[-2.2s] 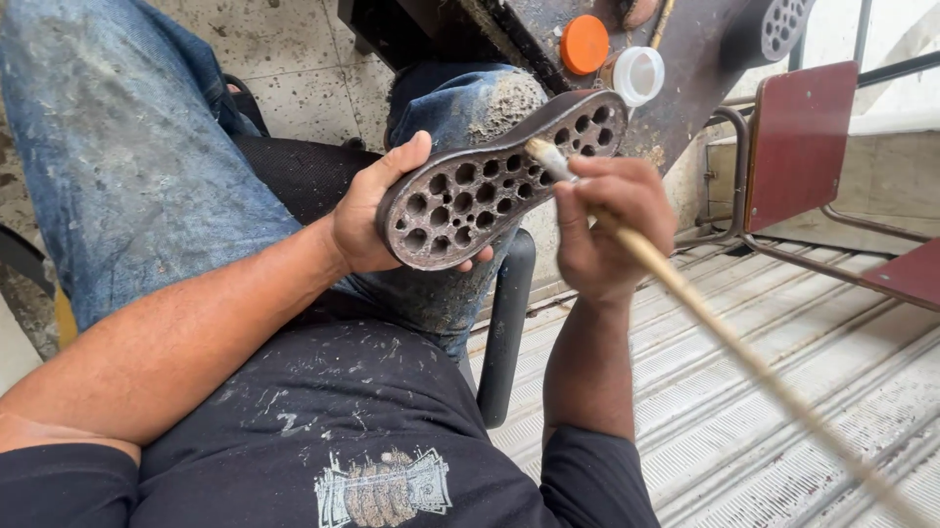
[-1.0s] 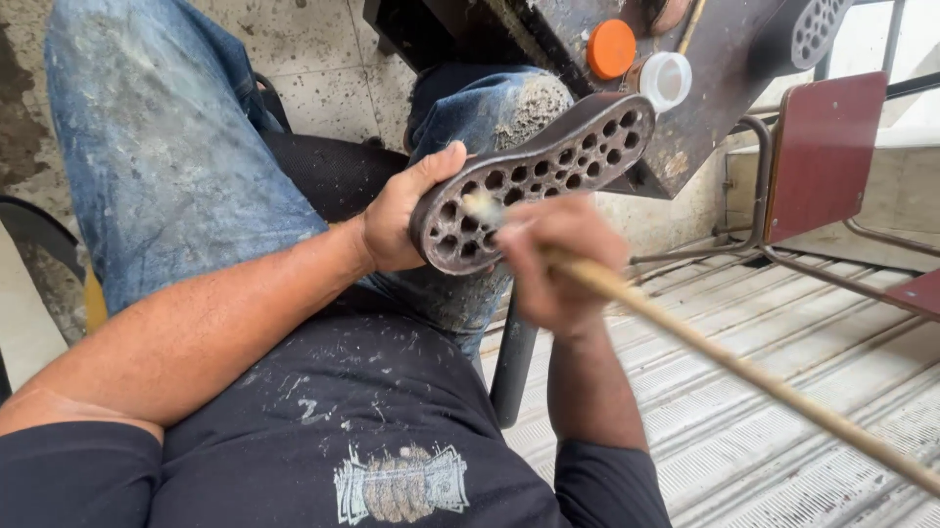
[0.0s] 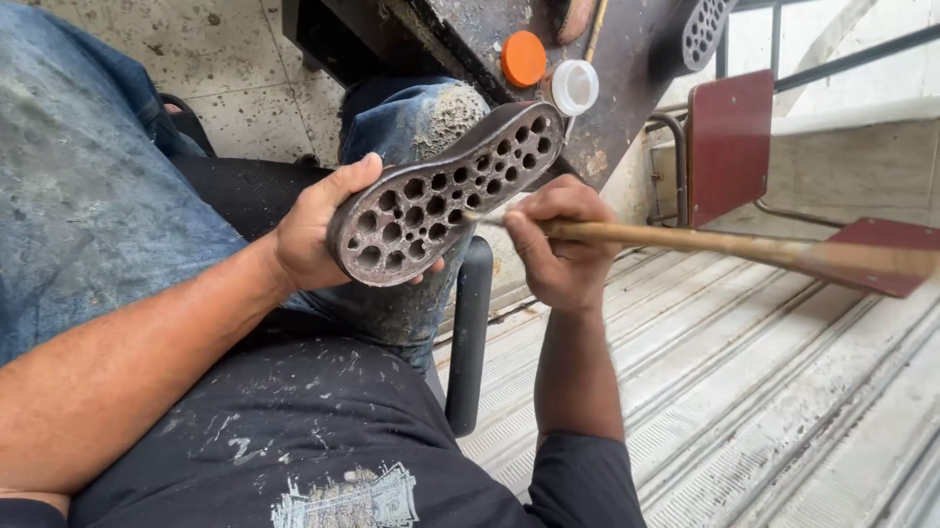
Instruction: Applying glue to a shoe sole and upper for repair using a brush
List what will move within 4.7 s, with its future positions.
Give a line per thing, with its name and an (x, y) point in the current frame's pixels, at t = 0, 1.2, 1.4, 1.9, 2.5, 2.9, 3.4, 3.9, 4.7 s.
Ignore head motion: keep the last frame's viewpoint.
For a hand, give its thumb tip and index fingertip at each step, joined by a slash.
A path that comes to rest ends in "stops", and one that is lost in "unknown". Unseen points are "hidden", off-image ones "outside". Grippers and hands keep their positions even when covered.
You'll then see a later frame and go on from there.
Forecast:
dark brown shoe sole with round holes: (446, 192) (407, 163) (400, 159) (364, 324) (352, 280) (347, 313) (356, 310) (337, 299) (348, 312)
long wooden-handled glue brush: (705, 242) (684, 152) (714, 194) (632, 336) (656, 336) (634, 356) (593, 370) (630, 218) (573, 393)
left hand: (376, 168)/(438, 196) (340, 240)/(359, 78) (307, 182)/(372, 58) (283, 229)/(395, 210) (289, 242)/(386, 186) (276, 162)/(389, 185) (318, 168)/(396, 193) (295, 141)/(379, 170) (318, 181)/(387, 224)
right hand: (502, 210)/(531, 215) (652, 100)/(646, 116) (690, 120)/(680, 143) (418, 254)/(449, 241) (435, 213)/(464, 227) (414, 203)/(449, 211) (370, 259)/(387, 272) (410, 243)/(441, 250) (346, 325)/(360, 342)

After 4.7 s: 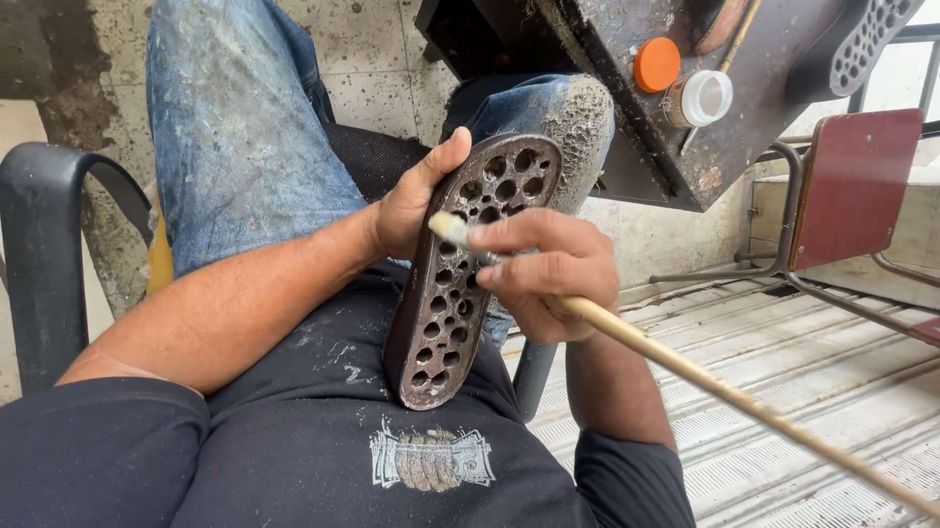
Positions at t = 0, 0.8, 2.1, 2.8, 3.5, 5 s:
dark brown shoe sole with round holes: (464, 270) (470, 273) (472, 279) (486, 273) (507, 204) (525, 189)
long wooden-handled glue brush: (690, 373) (654, 352) (734, 309) (808, 298) outside (738, 248)
left hand: (464, 147)/(514, 196) (482, 136)/(533, 177) (486, 159)/(534, 195) (474, 202)/(531, 238) (470, 172)/(499, 160) (464, 269)/(480, 163)
right hand: (477, 273)/(489, 290) (530, 210)/(531, 231) (565, 193)/(588, 209) (656, 249)/(687, 263) (740, 95)/(757, 92) (591, 172)/(615, 181)

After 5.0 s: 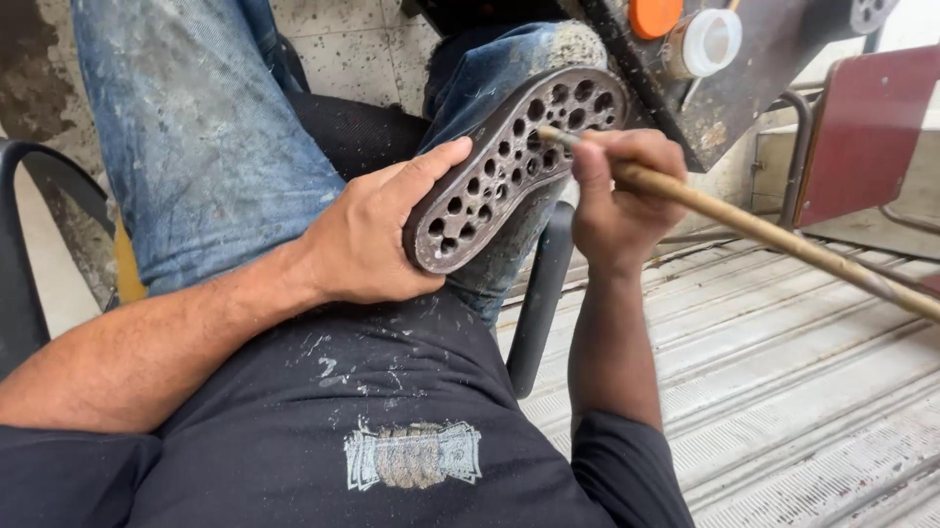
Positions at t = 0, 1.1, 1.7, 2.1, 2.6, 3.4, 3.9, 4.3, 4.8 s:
dark brown shoe sole with round holes: (510, 164) (504, 170) (503, 168) (495, 158) (475, 171) (489, 172) (488, 177) stops
long wooden-handled glue brush: (752, 226) (724, 306) (771, 296) (914, 245) outside (803, 228) (791, 321) (737, 275) (774, 275)
left hand: (447, 256)/(457, 136) (438, 258)/(459, 143) (438, 252)/(458, 138) (430, 253)/(450, 120) (411, 265)/(438, 127) (414, 265)/(444, 133) (412, 262)/(442, 137) stops
right hand: (584, 142)/(611, 152) (584, 166)/(602, 171) (631, 123)/(644, 133) (769, 74)/(774, 85) (744, 39)/(759, 35) (648, 135)/(637, 136) (636, 131)/(646, 142) (584, 126)/(592, 131) (592, 120)/(605, 128)

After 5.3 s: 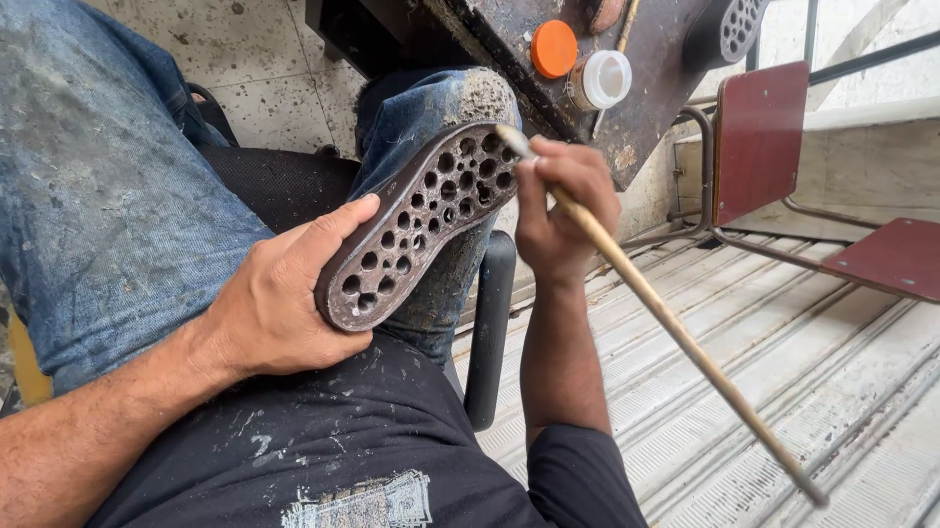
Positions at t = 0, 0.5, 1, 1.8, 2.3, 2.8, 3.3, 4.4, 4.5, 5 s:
dark brown shoe sole with round holes: (419, 220) (425, 226) (431, 216) outside outside outside stops
long wooden-handled glue brush: (661, 312) (709, 196) (648, 236) (798, 236) (782, 257) outside outside (516, 210) (624, 173) (772, 292)
sandal upper with pink underside: (604, 15) (604, 15) (604, 15) (604, 15) (604, 15) (604, 15) outside (406, 220) (397, 242) (367, 244)
left hand: (356, 315)/(366, 196) (362, 314)/(371, 204) (366, 317)/(372, 201) (708, 59)/outside outside (639, 120)/(645, 68) (241, 180)/(233, 143) (382, 126)/(478, 198) (364, 176)/(456, 219) (344, 189)/(412, 218)
right hand: (524, 160)/(535, 170) (516, 197)/(532, 205) (464, 222)/(496, 227) (644, 222)/(658, 219) (655, 242)/(662, 242) (736, 34)/(755, 18) outside (465, 245)/(518, 108) (470, 258)/(519, 121) (686, 222)/(627, 207)

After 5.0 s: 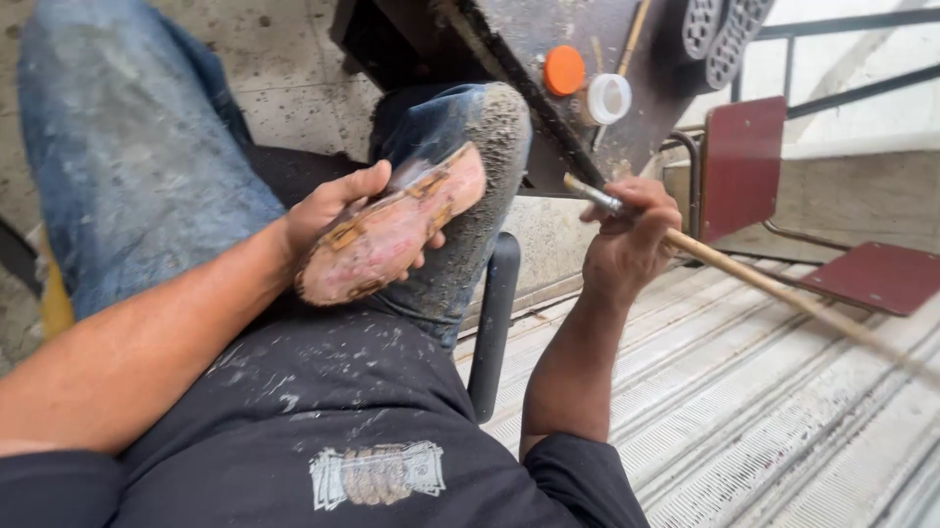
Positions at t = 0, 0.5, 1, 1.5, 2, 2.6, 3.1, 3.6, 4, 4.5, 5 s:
long wooden-handled glue brush: (749, 274) (818, 133) (795, 142) (713, 180) (706, 190) (687, 177) (706, 162) (695, 188) (681, 232) (680, 158) (702, 138)
sandal upper with pink underside: (394, 227) (432, 233) (428, 229) (448, 208) stops
left hand: (382, 173)/(438, 204) (426, 207)/(459, 200) (422, 211)/(451, 192) (440, 185)/(449, 177) (441, 195)/(443, 187) stops
right hand: (677, 214)/(626, 203) (647, 108)/(660, 95) (659, 105)/(677, 100) (702, 127)/(691, 142) (556, 157)/(583, 148) (532, 144)/(561, 144) (566, 134)/(589, 140) (537, 167)/(566, 169) (512, 166)/(539, 174) (520, 134)/(549, 134) (564, 129)/(590, 129)

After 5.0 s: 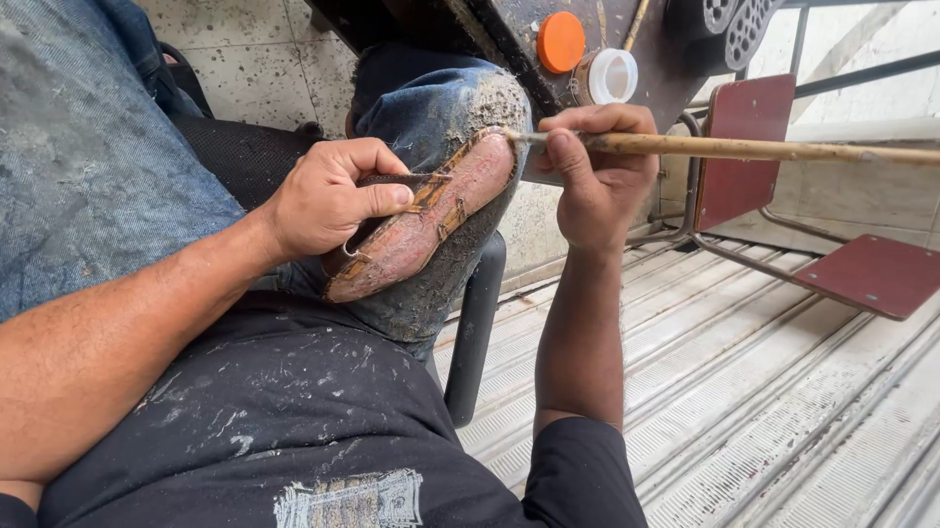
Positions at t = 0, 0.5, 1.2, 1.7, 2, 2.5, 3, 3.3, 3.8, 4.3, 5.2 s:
long wooden-handled glue brush: (727, 148) (711, 229) (725, 224) (864, 80) (823, 127) (720, 238) (670, 284) (685, 316) (685, 235) (717, 175) (758, 100)
left hand: (419, 196)/(418, 187) (412, 191)/(411, 181) (409, 185)/(409, 177) (391, 189)/(404, 198) (406, 173)/(402, 193) (433, 146)/(430, 155) (430, 147)/(429, 162) (431, 148)/(430, 163) (431, 150)/(429, 168) (429, 150)/(427, 165) (425, 160)/(414, 181)
right hand: (559, 127)/(591, 128) (552, 170)/(575, 182) (514, 197)/(548, 209) (652, 72)/(671, 65) (677, 80)/(695, 78) (667, 185)/(636, 184) (459, 212)/(490, 211) (468, 195)/(497, 205) (484, 168)/(514, 168) (531, 130)/(565, 135) (568, 106)/(588, 109)

